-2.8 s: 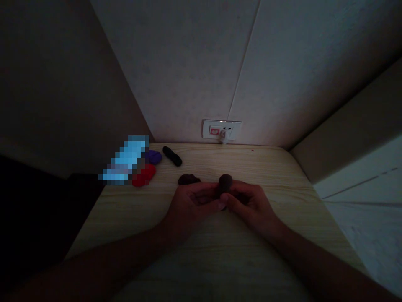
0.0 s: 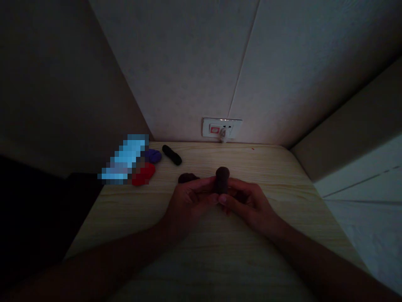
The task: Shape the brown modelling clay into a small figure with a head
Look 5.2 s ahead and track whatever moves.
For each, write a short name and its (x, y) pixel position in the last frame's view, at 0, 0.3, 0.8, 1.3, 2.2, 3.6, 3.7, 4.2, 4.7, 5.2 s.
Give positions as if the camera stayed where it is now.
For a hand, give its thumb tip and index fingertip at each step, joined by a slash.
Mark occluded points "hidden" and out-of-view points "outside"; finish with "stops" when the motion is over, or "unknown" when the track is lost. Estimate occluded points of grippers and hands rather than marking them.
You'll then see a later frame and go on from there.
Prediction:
left hand: (224, 197)/(223, 179) (226, 201)/(223, 177) (226, 204)/(222, 178) (224, 197)/(222, 179) (220, 189)/(217, 177) (218, 187)/(223, 185) (217, 187)/(224, 186) (220, 198)/(231, 193) (221, 203)/(231, 195) (225, 195)/(233, 194)
right hand: (218, 200)/(214, 196) (221, 195)/(215, 194) (219, 205)/(218, 200) (220, 201)/(217, 198) (226, 198)/(213, 187) (220, 192)/(218, 186) (217, 197)/(218, 189) (214, 210)/(215, 198) (214, 211)/(216, 201) (217, 214)/(216, 202)

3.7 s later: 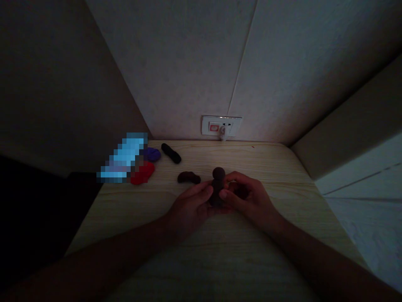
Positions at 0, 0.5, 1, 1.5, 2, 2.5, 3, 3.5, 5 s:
brown clay figure: (217, 187) (220, 188) (220, 190) (219, 189) (221, 196) (219, 195) (218, 190) (220, 189) (224, 188)
left hand: (216, 185)/(224, 185) (219, 196)/(231, 192) (220, 201)/(230, 194) (225, 193)/(233, 192) (219, 193)/(231, 193) (218, 191)/(229, 194) (223, 192)/(230, 190) (223, 195)/(230, 187) (229, 200)/(227, 188)
right hand: (217, 196)/(218, 187) (214, 209)/(214, 196) (214, 209)/(216, 199) (216, 212)/(215, 200) (218, 200)/(218, 204) (216, 205)/(217, 203) (216, 205)/(215, 202) (218, 213)/(211, 196) (219, 194)/(221, 206)

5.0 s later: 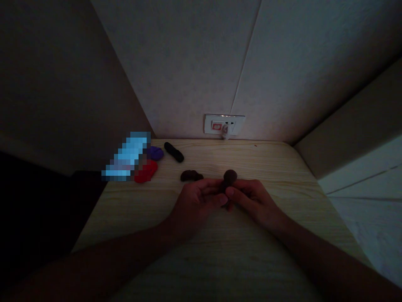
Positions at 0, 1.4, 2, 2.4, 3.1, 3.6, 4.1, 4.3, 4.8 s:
brown clay figure: (227, 186) (222, 185) (219, 180) (219, 180) (216, 176) (217, 177) stops
left hand: (233, 198)/(230, 186) (223, 189)/(224, 183) (220, 182)/(225, 176) (219, 183)/(227, 177) (219, 181)/(223, 175) (223, 185)/(222, 178) (217, 180)/(224, 176) (217, 179)/(225, 177) (220, 183)/(226, 178)
right hand: (222, 192)/(224, 205) (217, 209)/(212, 193) (220, 197)/(222, 170) (219, 199)/(217, 173) (224, 192)/(222, 179) (222, 196)/(221, 181) (220, 201)/(223, 187) (224, 197)/(221, 192) (222, 196)/(227, 194)

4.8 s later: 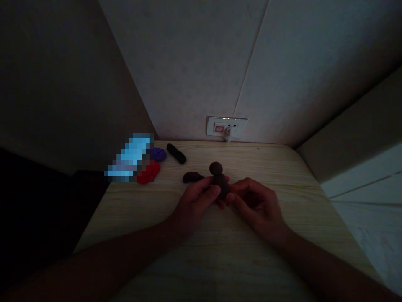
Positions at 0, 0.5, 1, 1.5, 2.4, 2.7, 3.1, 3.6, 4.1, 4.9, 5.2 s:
brown clay figure: (220, 182) (222, 185) (227, 189) (227, 189) (229, 192) (228, 191) (230, 192) (230, 193) (228, 189) (229, 193) (229, 193)
left hand: (222, 185)/(228, 180) (227, 190)/(229, 190) (231, 197)/(230, 195) (231, 198)/(230, 202) (229, 198)/(231, 209) (229, 196)/(233, 205) (231, 197)/(235, 207) (231, 197)/(234, 207) (230, 194)/(235, 201) stops
right hand: (225, 198)/(229, 197) (227, 194)/(233, 198) (231, 195)/(237, 201) (224, 200)/(237, 200) (224, 202)/(238, 201) (227, 206)/(239, 201) (226, 198)/(239, 202) (232, 188)/(239, 202) (227, 202)/(236, 200) (228, 201)/(238, 201) (229, 199)/(238, 202)

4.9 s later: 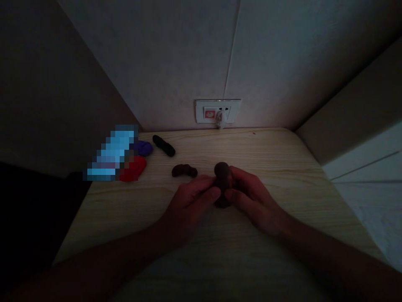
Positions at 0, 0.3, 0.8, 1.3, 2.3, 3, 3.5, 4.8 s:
brown clay figure: (222, 185) (222, 185) (223, 184) (223, 185) (214, 177) (216, 177) (216, 178) (212, 173)
left hand: (222, 188)/(232, 190) (221, 186)/(230, 190) (223, 188)/(234, 194) (223, 190)/(233, 197) (224, 188)/(228, 188) (221, 189)/(229, 188) (223, 187)/(230, 196) (217, 184)/(221, 173)
right hand: (221, 194)/(232, 193) (222, 192)/(233, 194) (222, 188)/(232, 195) (220, 184)/(227, 194) (219, 200)/(230, 190) (214, 210)/(227, 192) (220, 206)/(229, 192) (220, 194)/(225, 198)

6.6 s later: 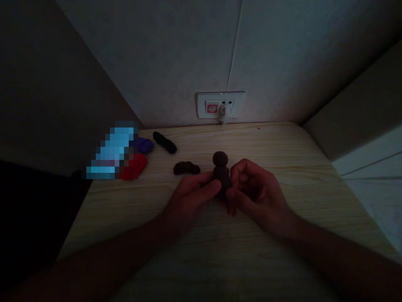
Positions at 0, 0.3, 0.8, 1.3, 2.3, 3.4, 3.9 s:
brown clay figure: (222, 175) (221, 175) (220, 175) (222, 173) (214, 168) (225, 176) (242, 143)
left hand: (226, 181)/(235, 191) (231, 194)/(233, 186) (227, 195)/(238, 187) (229, 193)/(234, 176) (223, 177)/(227, 173) (239, 195)/(223, 166) (263, 161)/(249, 153)
right hand: (220, 200)/(234, 186) (221, 198)/(237, 183) (225, 193)/(237, 181) (223, 202)/(234, 178) (222, 198)/(231, 174) (228, 182)/(225, 186) (255, 154)/(237, 155)

